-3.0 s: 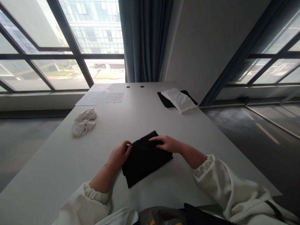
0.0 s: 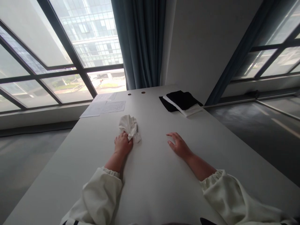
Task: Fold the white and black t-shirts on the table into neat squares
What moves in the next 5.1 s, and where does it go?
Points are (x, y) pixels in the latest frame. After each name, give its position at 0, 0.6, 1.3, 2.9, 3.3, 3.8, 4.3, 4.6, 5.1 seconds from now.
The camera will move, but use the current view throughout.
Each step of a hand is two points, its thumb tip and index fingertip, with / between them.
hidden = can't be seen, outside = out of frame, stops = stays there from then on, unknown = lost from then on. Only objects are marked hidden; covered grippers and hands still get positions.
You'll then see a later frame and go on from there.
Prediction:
white t-shirt: (129, 128) (153, 149) (152, 147) (150, 144) (139, 146) (149, 168) (149, 164) stops
left hand: (131, 139)/(129, 137) (137, 149)/(136, 149) (135, 145)/(135, 142) (111, 145)/(110, 143) (118, 148)/(120, 146) (122, 148)/(121, 147) (115, 144)/(118, 148) (118, 140)/(115, 143) (124, 139)/(123, 132)
right hand: (169, 141)/(166, 135) (162, 149)/(158, 143) (168, 141)/(163, 133) (189, 137)/(185, 134) (162, 165)/(162, 167) (139, 139)/(136, 134) (157, 123)/(157, 124) (175, 122)/(175, 122) (163, 131)/(163, 124)

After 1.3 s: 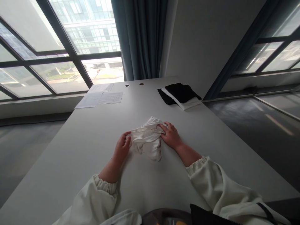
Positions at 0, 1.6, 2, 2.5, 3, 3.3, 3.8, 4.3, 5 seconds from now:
white t-shirt: (148, 138) (146, 136) (134, 138) (144, 158) (144, 154) (145, 154) stops
left hand: (130, 137)/(131, 134) (107, 137)/(106, 134) (114, 140)/(116, 138) (118, 139)/(117, 139) (111, 135)/(114, 139) (113, 131)/(111, 134) (120, 131)/(119, 124) (127, 141)/(130, 140) (128, 129)/(125, 120)
right hand: (163, 133)/(159, 125) (185, 129)/(181, 126) (157, 155)/(157, 157) (135, 131)/(132, 125) (154, 116)/(153, 116) (171, 114)/(171, 114) (160, 123)/(159, 117) (178, 120)/(179, 120) (152, 126)/(151, 121)

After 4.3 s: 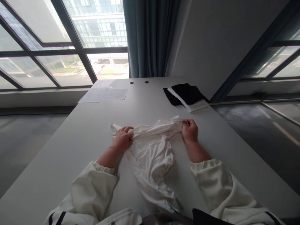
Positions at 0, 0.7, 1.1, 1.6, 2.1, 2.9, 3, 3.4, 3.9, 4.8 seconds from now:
white t-shirt: (151, 155) (150, 155) (151, 153) (149, 147) (147, 143) (149, 145) (148, 145) (145, 136) stops
left hand: (130, 139)/(133, 139) (131, 128)/(129, 118) (138, 128)/(133, 121) (133, 116)/(131, 111) (117, 123)/(114, 118) (131, 133)/(129, 126) (131, 131)/(129, 124) (128, 121)/(128, 116) (122, 146)/(129, 147) (130, 179)/(133, 175)
right hand: (184, 122)/(185, 122) (156, 126)/(155, 121) (155, 120)/(157, 113) (157, 115)/(159, 110) (177, 120)/(180, 116) (162, 130)/(159, 126) (160, 130)/(158, 125) (158, 122)/(157, 117) (166, 136)/(163, 139) (163, 159)/(158, 155)

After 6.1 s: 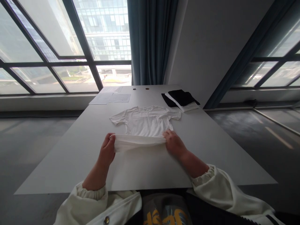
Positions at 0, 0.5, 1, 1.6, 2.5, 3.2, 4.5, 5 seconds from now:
white t-shirt: (145, 126) (146, 133) (145, 141) (146, 147) (145, 142) (147, 139) (143, 139) (143, 138)
left hand: (114, 134)/(115, 137) (116, 142)/(116, 147) (109, 158)/(108, 162) (128, 128)/(127, 124) unknown
right hand: (167, 139)/(163, 139) (159, 161)/(156, 157) (190, 171)/(190, 172) (160, 127)/(160, 122) (157, 117)/(159, 113) (148, 109)/(149, 106) (162, 110)/(163, 107) (168, 112)/(167, 111)

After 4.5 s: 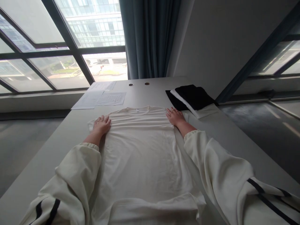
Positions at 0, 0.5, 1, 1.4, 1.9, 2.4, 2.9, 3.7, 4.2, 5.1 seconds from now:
right hand: (167, 114)/(168, 109) (175, 118)/(174, 115) (179, 121)/(179, 116) (181, 120)/(177, 119) (178, 118)/(174, 116) (176, 119)/(174, 115) (173, 119)/(169, 109) (159, 124)/(155, 121) (158, 130)/(155, 123) (178, 214)/(167, 195)

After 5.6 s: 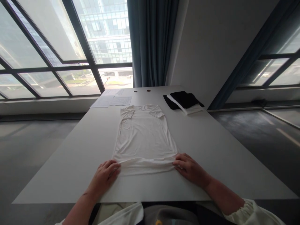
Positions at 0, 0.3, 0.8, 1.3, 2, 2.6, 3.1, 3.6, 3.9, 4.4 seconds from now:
white t-shirt: (144, 137) (144, 137) (145, 139) (146, 142) (144, 141) (145, 142) (145, 143) (146, 144) stops
left hand: (118, 170)/(120, 167) (111, 169)/(113, 166) (103, 170)/(105, 166) (102, 181)/(109, 179) (130, 162)/(132, 153) (126, 166)/(127, 156) (133, 129)/(130, 123) unknown
right hand: (176, 167)/(173, 166) (178, 162)/(180, 167) (192, 165)/(188, 165) (194, 175)/(197, 181) (162, 162)/(160, 150) (168, 166)/(167, 153) (151, 133)/(152, 126) (156, 132)/(157, 125) (159, 135)/(158, 129) (165, 121)/(163, 119)

